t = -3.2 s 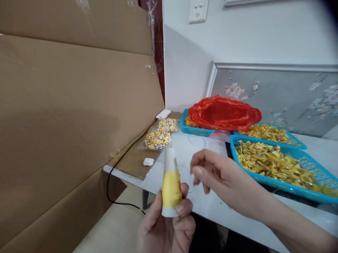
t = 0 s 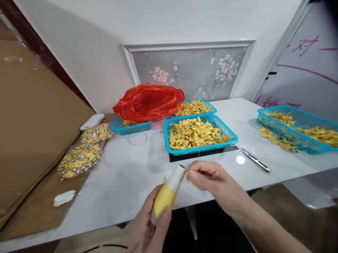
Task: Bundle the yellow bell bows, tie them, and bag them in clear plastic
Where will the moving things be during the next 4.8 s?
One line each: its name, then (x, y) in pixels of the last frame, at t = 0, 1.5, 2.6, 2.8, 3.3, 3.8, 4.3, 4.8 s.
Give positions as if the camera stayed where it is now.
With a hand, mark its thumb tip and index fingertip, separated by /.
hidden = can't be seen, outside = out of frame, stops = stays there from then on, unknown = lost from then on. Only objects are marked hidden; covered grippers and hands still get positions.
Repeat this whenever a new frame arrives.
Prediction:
white cone spool of yellow thread: hidden (132, 200) (108, 211) (105, 213) (128, 211) (141, 193) (126, 191) (123, 212)
right hand: (189, 172)/(192, 184) (195, 161)/(185, 154) (187, 196)/(174, 187) (192, 183)/(183, 179) (143, 199)/(152, 204) (177, 125)/(190, 133) (190, 141)/(179, 139) (194, 152)/(189, 147)

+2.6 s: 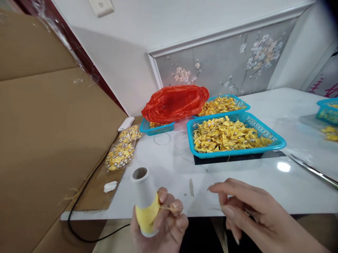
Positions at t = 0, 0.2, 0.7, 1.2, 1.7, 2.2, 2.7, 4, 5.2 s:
white cone spool of yellow thread: (146, 204) (144, 205) (162, 208) (171, 190) (160, 188) (159, 208) (162, 216) (161, 212) (149, 213)
left hand: (142, 204)/(152, 204) (139, 204)/(153, 202) (154, 200)/(172, 197) (166, 182)/(174, 192) (151, 187)/(172, 178) (150, 202)/(176, 190) (143, 225)/(179, 191) (146, 215)/(167, 188) (137, 204)/(165, 189)
right hand: (221, 203)/(205, 191) (225, 188)/(212, 182) (176, 199)/(184, 206) (210, 127)/(226, 135) (224, 143)/(210, 140) (227, 155)/(220, 149) (232, 198)/(221, 184) (185, 206)/(180, 213) (236, 157)/(232, 159)

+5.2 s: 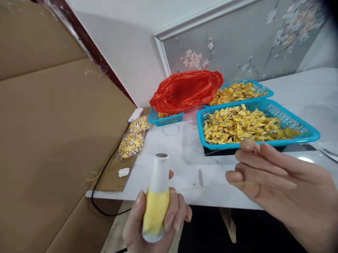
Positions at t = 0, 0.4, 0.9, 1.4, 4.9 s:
white cone spool of yellow thread: (157, 199) (157, 200) (174, 198) (179, 189) hidden
left hand: (145, 190)/(173, 177) (147, 187)/(172, 190) (166, 188)/(181, 181) (175, 177)/(189, 173) unknown
right hand: (255, 148)/(250, 150) (222, 154)/(217, 150) (199, 181)/(195, 182) (200, 166)/(206, 176) (258, 201)/(257, 223)

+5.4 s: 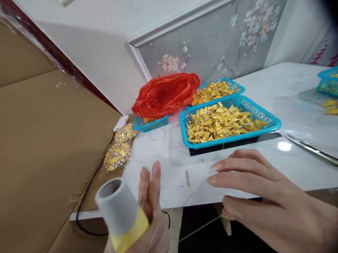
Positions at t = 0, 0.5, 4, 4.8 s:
white cone spool of yellow thread: (125, 219) (153, 205) hidden (147, 197)
left hand: (133, 198)/(140, 165) (146, 189)/(171, 163) unknown
right hand: (227, 204)/(226, 214) (210, 205)/(219, 214) (184, 220)/(175, 215) (223, 204)/(225, 220)

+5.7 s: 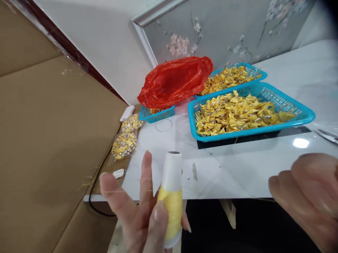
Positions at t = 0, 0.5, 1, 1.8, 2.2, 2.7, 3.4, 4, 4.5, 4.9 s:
white cone spool of yellow thread: (171, 200) (176, 203) (178, 201) (184, 196) (184, 194) (179, 196) (168, 202) (174, 212) (168, 221) (153, 216)
left hand: (169, 207)/(102, 179) (161, 190)/(149, 157) (168, 187)/(158, 157) (165, 177)/(158, 157) (149, 183)/(153, 159) (148, 181)/(155, 158) (159, 188)/(163, 165) (170, 200)/(165, 166) (166, 209)/(176, 180) (155, 204)/(163, 191)

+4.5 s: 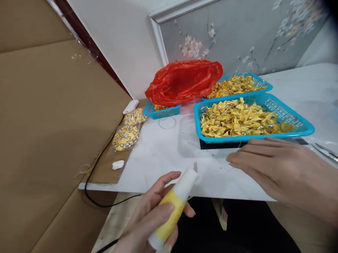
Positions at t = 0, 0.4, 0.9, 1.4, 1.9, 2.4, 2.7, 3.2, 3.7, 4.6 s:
white cone spool of yellow thread: (173, 209) (159, 202) (178, 209) (173, 204) (175, 203) (171, 212) (161, 196) (161, 199) (154, 200) (186, 222)
left hand: (172, 198)/(181, 173) (162, 192)/(170, 181) (180, 198)/(186, 191) (170, 189)/(178, 195) (174, 187)/(180, 190) (158, 209)/(175, 185) (158, 180)/(166, 187) (160, 181)/(171, 186) (152, 181)/(165, 182) (181, 211)/(197, 206)

